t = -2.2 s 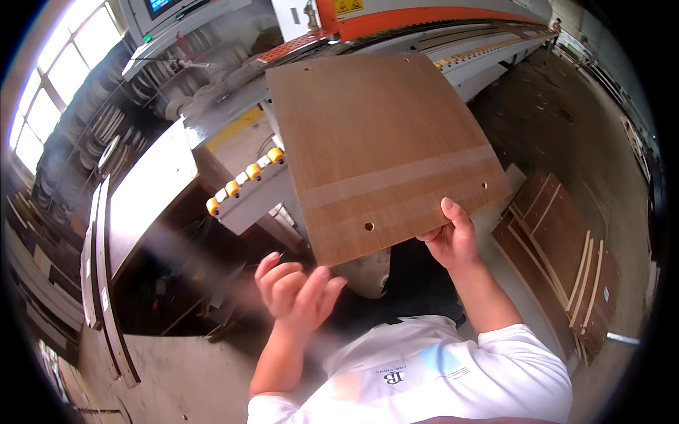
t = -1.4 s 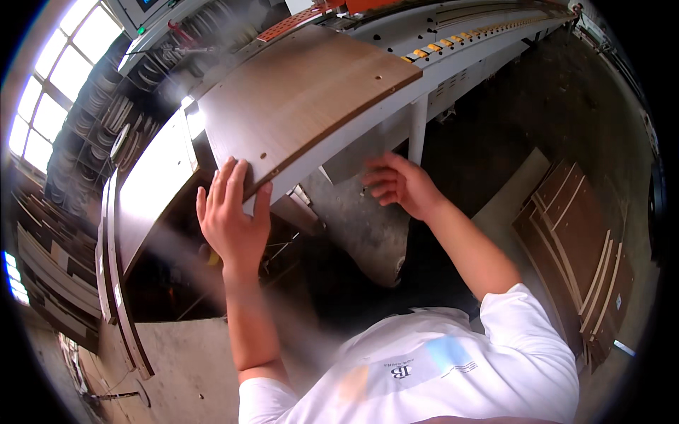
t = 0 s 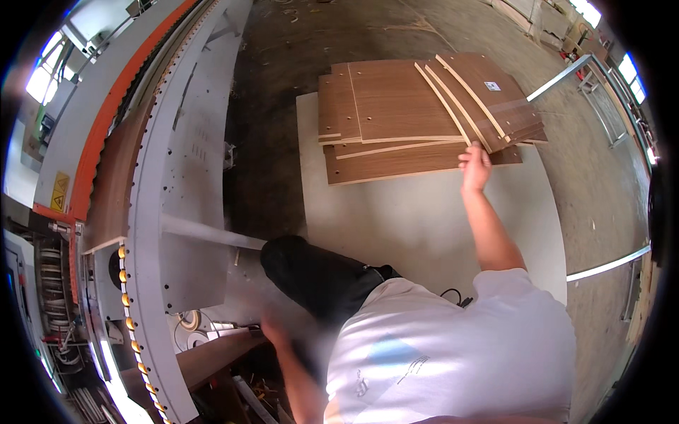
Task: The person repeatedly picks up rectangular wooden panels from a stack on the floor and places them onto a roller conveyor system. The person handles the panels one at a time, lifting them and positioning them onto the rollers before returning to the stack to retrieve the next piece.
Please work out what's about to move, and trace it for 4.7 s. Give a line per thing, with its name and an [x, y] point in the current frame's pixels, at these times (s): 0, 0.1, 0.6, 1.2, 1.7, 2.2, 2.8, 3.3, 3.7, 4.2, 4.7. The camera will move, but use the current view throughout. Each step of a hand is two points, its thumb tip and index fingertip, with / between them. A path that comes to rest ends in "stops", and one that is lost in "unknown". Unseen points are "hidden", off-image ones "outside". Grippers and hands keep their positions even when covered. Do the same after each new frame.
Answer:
square brown wooden panel with white label: [490, 95] [490, 95] [493, 96] [440, 130] [204, 226] [120, 373] [94, 355] [85, 286] [126, 167] stops
left hand: [277, 310]/[272, 304] [286, 317]/[283, 312] [301, 313]/[299, 308] [306, 309]/[302, 306] [296, 318]/[285, 313] [194, 369]/[176, 370] [143, 345]/[132, 341] [131, 275]/[120, 270] [170, 265]/[163, 253] [283, 319]/[282, 315] [296, 317]/[293, 312]
right hand: [474, 144]/[468, 149] [497, 140]/[489, 144] [500, 130]/[498, 139] [473, 174]/[463, 164] [288, 216]/[268, 210] [156, 325]/[157, 319] [278, 277]/[276, 271] [282, 280]/[278, 275] [342, 218]/[339, 223] [508, 156]/[500, 160] [504, 135]/[502, 141]

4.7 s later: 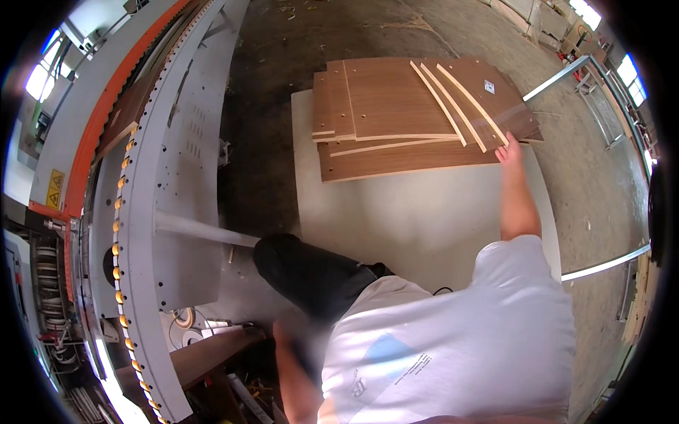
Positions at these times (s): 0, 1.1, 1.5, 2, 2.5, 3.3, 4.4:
square brown wooden panel with white label: [486, 98] [328, 141] [299, 209] [209, 289] [118, 422] [60, 317] [23, 153]
left hand: [296, 316]/[293, 311] [294, 255]/[267, 238] [267, 244]/[254, 238] [309, 356]/[262, 379] [219, 404]/[192, 408] [133, 313]/[112, 309] [125, 266]/[111, 255]
right hand: [508, 131]/[504, 137] [411, 201]/[395, 177] [406, 223]/[381, 195] [363, 242]/[325, 224] [161, 333]/[162, 322] [307, 258]/[301, 254] [490, 158]/[476, 161]

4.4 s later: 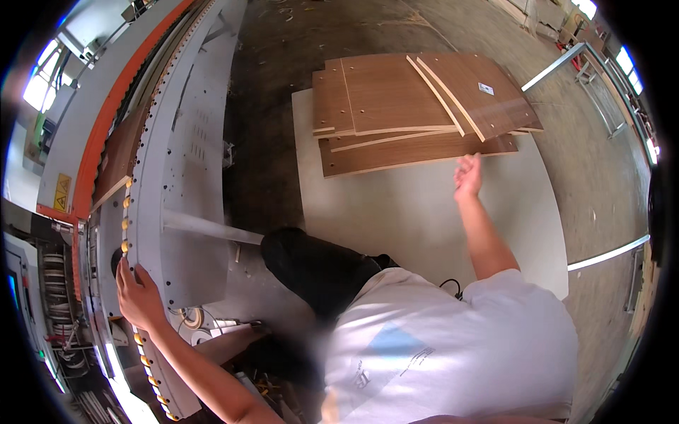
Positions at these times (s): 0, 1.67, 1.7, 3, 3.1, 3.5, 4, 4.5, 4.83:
square brown wooden panel with white label: [480, 93] [199, 244] [191, 257] [106, 299] [103, 278] [117, 106] stops
square brown wooden panel: hidden [465, 94] [465, 94] [465, 94] [465, 94] [465, 94] [465, 94] [456, 111] [441, 127]
left hand: [134, 268]/[122, 259] [286, 339]/[263, 338] [281, 344]/[259, 344] [144, 330]/[134, 331] [139, 312]/[130, 313] [158, 272]/[137, 262] [307, 309]/[302, 303] [309, 306]/[306, 304] [310, 306]/[308, 300]
right hand: [476, 154]/[464, 157] [269, 247]/[249, 245] [258, 256]/[240, 253] [281, 268]/[276, 263] [279, 273]/[274, 267] [309, 231]/[307, 233] [485, 142]/[472, 144] [460, 154]/[453, 151] [471, 169]/[465, 163]

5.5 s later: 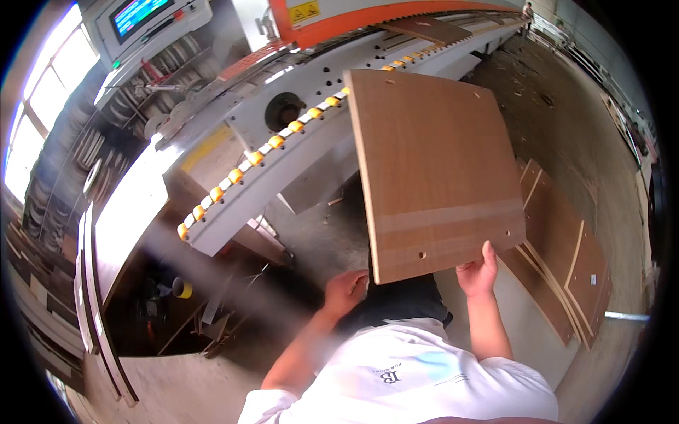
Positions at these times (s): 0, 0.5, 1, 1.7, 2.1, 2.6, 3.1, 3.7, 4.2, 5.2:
square brown wooden panel: [435, 175] [272, 159] [230, 148] [277, 108] [319, 80] [459, 33] stops
square brown wooden panel with white label: [589, 278] [589, 278] [589, 278] [589, 278] [589, 278] [589, 278] [591, 274] [544, 245] [522, 251] [367, 163]
left hand: [364, 283]/[365, 275] [264, 303]/[233, 295] [222, 243]/[210, 229] [244, 180]/[236, 167] [297, 130]/[290, 119] [338, 218]/[340, 208] [329, 291]/[329, 286] [336, 294]/[336, 288] [339, 293]/[338, 286] [338, 310]/[298, 279]
right hand: [491, 243]/[478, 231] [330, 163]/[316, 166] [351, 242]/[348, 238] [380, 254]/[381, 245] [388, 253]/[388, 244] [523, 257]/[527, 255] [561, 276]/[570, 276] [553, 262]/[567, 263] [532, 296]/[527, 290] [438, 226]/[415, 208]

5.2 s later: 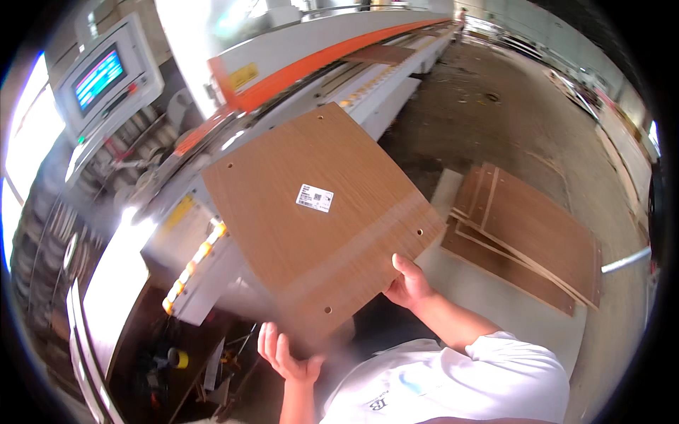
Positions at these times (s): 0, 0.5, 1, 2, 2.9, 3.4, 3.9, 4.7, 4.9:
square brown wooden panel with white label: [318, 217] [209, 241] [204, 209] [293, 136] [399, 71] stops
long brown wooden panel: [543, 231] [543, 231] [543, 231] [543, 231] [541, 229] [522, 252] [491, 269] [405, 233] [383, 230]
left hand: [325, 353]/[281, 332] [218, 333]/[196, 322] [215, 273]/[203, 261] [284, 172]/[276, 163] [347, 335]/[348, 329] [419, 295]/[423, 296] [416, 279]/[425, 279] [334, 270]/[332, 244] [255, 259]/[262, 241]
right hand: [400, 256]/[377, 245] [277, 230]/[266, 229] [344, 296]/[342, 287] [347, 302]/[346, 297] [529, 253]/[522, 257] [488, 278]/[480, 283] [513, 291]/[516, 288] [545, 302]/[535, 302] [547, 274]/[534, 272]

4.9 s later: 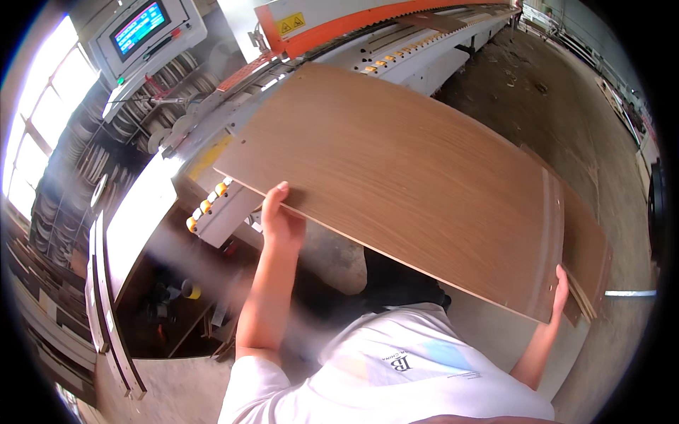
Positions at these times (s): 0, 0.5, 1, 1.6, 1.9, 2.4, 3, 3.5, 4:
long brown wooden panel: [408, 175] [372, 192] [358, 195] [391, 144] [476, 62] stops
long brown wooden panel: [584, 228] [584, 228] [584, 228] [584, 228] [584, 228] [564, 217] [561, 216] [550, 230] [532, 254]
left hand: [282, 187]/[292, 173] [274, 223]/[258, 203] [265, 227]/[247, 204] [311, 180]/[305, 164] [435, 332]/[446, 311] [548, 416]/[567, 403] [491, 373]/[498, 377] [472, 289]/[473, 286] [458, 266]/[464, 266]
right hand: [561, 268]/[549, 262] [517, 266]/[504, 262] [478, 281]/[463, 285] [497, 212]/[483, 213] [491, 233]/[484, 234] [557, 242]/[549, 248] [556, 244]/[554, 251] [525, 265]/[519, 271] [549, 292]/[550, 290]

